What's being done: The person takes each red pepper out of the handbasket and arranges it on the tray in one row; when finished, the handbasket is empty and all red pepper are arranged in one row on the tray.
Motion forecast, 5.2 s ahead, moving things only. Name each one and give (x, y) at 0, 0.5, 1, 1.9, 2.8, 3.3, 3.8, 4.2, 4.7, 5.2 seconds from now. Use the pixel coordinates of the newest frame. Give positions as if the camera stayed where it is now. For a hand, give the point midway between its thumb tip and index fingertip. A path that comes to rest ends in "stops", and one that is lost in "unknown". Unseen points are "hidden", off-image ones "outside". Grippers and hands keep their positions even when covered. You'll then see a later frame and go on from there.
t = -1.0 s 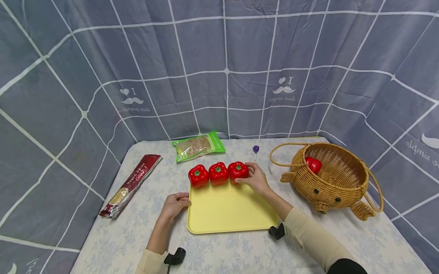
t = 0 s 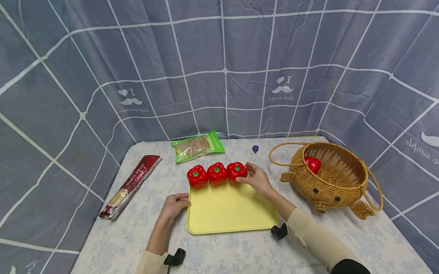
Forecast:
red bell pepper: (312, 164) (312, 164) (312, 164) (312, 164) (312, 164) (313, 166) (313, 167) (316, 163) (321, 162) (323, 157)
right hand: (240, 170) (249, 163) (266, 151) (308, 142) (314, 158) (311, 161) (310, 164) (318, 160) (326, 157) (328, 153)

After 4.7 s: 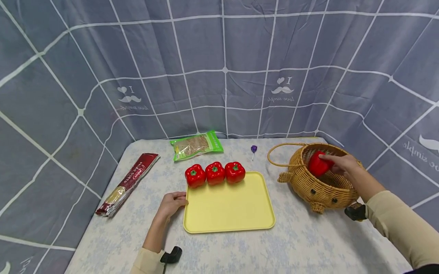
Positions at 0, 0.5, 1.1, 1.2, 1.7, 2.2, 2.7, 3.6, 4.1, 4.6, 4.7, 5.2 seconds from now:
red bell pepper: (319, 164) (321, 159) (319, 156) (319, 155) (316, 150) (296, 151) (269, 161) (256, 171) stops
right hand: (324, 159) (326, 155) (324, 152) (324, 150) (322, 144) (300, 145) (272, 156) (256, 169) stops

